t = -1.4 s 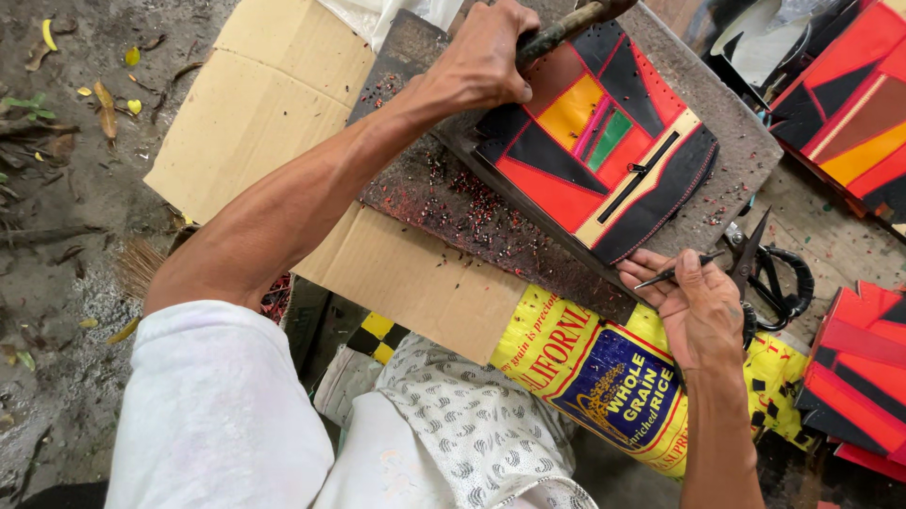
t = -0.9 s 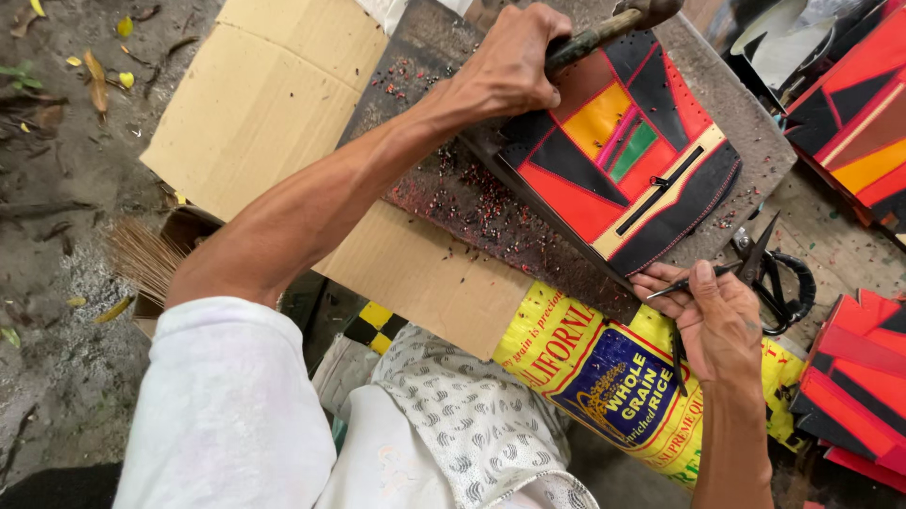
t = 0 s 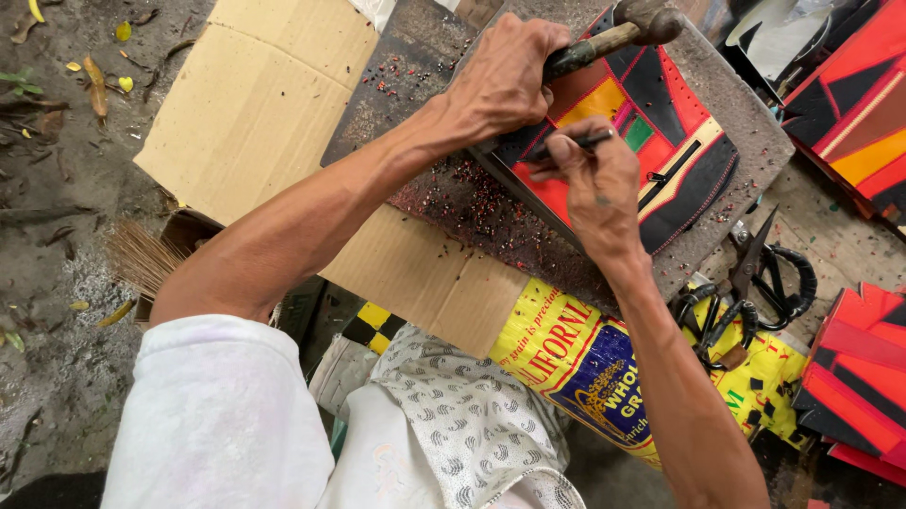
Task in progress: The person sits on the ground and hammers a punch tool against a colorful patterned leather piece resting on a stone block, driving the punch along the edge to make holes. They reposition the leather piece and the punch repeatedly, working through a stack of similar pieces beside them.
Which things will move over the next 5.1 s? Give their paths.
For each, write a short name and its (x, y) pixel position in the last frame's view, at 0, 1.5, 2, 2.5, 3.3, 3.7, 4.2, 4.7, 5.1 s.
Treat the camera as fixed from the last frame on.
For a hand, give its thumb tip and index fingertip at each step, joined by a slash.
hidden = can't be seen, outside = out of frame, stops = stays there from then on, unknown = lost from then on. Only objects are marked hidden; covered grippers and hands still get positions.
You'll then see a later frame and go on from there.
ball-peen hammer: (593, 48) (401, 46) (509, 87) (530, 60) (468, 132) (467, 144) (469, 144) (470, 133) (531, 109)
metal hole punch: (572, 146) (538, 128) (534, 126) (529, 128) (536, 127) (571, 131) (560, 146) (545, 147) (544, 141)
left hand: (545, 82)/(560, 52) (442, 79)/(394, 62) (503, 122)/(461, 105) (505, 116)/(455, 105) (456, 159)/(416, 159) (454, 174)/(418, 168) (456, 177)/(420, 169) (454, 166)/(423, 160) (508, 148)/(461, 128)
right hand: (558, 136)/(558, 142) (515, 126)/(531, 133) (512, 127)/(531, 131) (509, 129)/(526, 127) (522, 131)/(526, 127) (560, 119)/(555, 130) (543, 142)/(547, 150) (528, 142)/(540, 146) (523, 138)/(538, 139)

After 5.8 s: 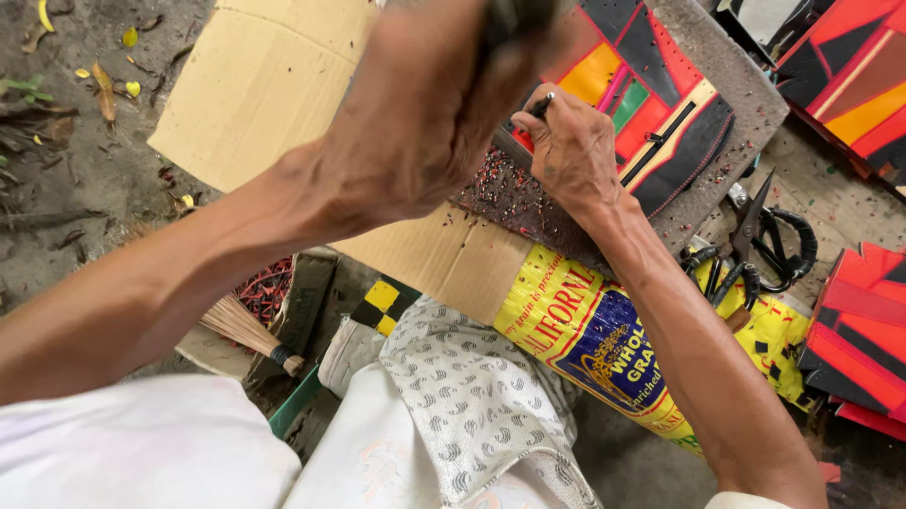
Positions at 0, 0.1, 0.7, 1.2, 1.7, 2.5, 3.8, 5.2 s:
ball-peen hammer: (518, 17) (510, 86) (480, 119) (480, 121) (490, 106) (570, 39) (486, 116) (490, 134)
metal hole punch: (538, 109) (539, 107) (560, 108) (563, 123) (554, 117) (546, 117) (561, 128) (579, 134)
left hand: (515, 91)/(480, 92) (492, 124)/(446, 118) (465, 153)/(427, 149) (467, 156)/(429, 149) (466, 137)/(436, 132) (528, 93)/(495, 82) (458, 147)/(432, 139) (462, 169)/(436, 154)
right hand: (519, 113)/(535, 111) (518, 116)/(530, 107) (540, 105)/(549, 118) (547, 118)/(549, 127) (535, 116)/(544, 119) (525, 120)/(541, 123) (545, 125)/(550, 134) (566, 124)/(569, 136)

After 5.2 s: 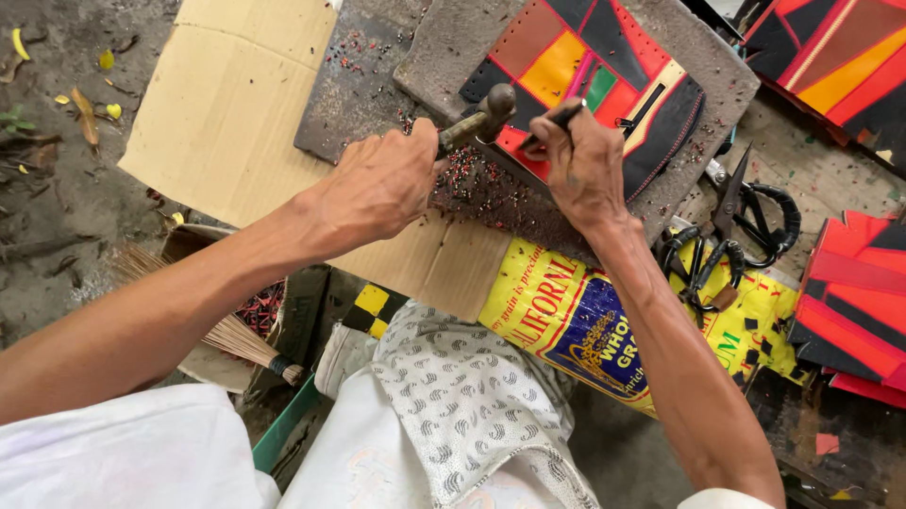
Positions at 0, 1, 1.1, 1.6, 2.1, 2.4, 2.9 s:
ball-peen hammer: (464, 130) (543, 34) (531, 83) (518, 20) (471, 125) (478, 135) (478, 133)
metal hole punch: (553, 123) (540, 122) (538, 124) (532, 123) (539, 128) (562, 131) (558, 136)
left hand: (439, 167)/(412, 154) (517, 93)/(487, 84) (497, 116)/(468, 103) (525, 61)/(522, 34) (451, 154)/(420, 154) (455, 170)/(422, 160) (450, 173)/(421, 159)
right hand: (539, 114)/(544, 126) (523, 126)/(530, 130) (520, 128)/(528, 128) (515, 129)/(533, 136) (529, 127)/(535, 129) (552, 125)/(551, 134) (544, 132)/(547, 139)

